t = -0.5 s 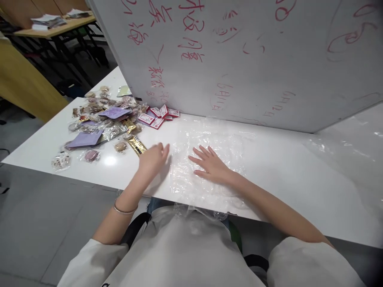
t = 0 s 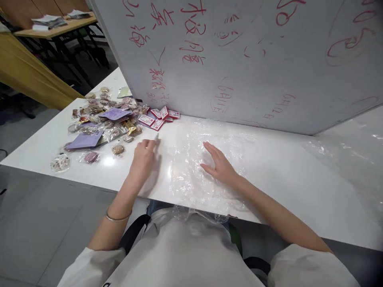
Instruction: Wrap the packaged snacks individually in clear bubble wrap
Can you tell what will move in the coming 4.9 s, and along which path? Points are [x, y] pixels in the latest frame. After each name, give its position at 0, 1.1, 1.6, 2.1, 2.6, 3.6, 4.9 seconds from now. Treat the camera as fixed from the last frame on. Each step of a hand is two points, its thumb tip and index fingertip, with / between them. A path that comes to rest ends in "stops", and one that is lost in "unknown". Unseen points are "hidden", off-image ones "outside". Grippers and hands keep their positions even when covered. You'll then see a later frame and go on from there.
gold foil snack bar: hidden [217, 170] [208, 165] [211, 165] [203, 164] [201, 151] hidden
red and white snack packet: [146, 120] [149, 120] [213, 177] [212, 173] [210, 163] [207, 150] hidden
clear bubble wrap sheet: [206, 167] [206, 167] [206, 167] [215, 174] [217, 174] [218, 179] [217, 181]
left hand: [154, 152]/[160, 145] [148, 123]/[152, 118] [215, 185]/[215, 175] [196, 174]/[199, 171] [191, 164]/[199, 159] [190, 159]/[197, 150] [207, 160]/[214, 151]
right hand: [200, 165]/[201, 144] [225, 179]/[215, 170] [221, 178]/[215, 162] [233, 168]/[233, 173] [227, 170]/[220, 159] [230, 162]/[222, 152] [213, 138]/[208, 137]

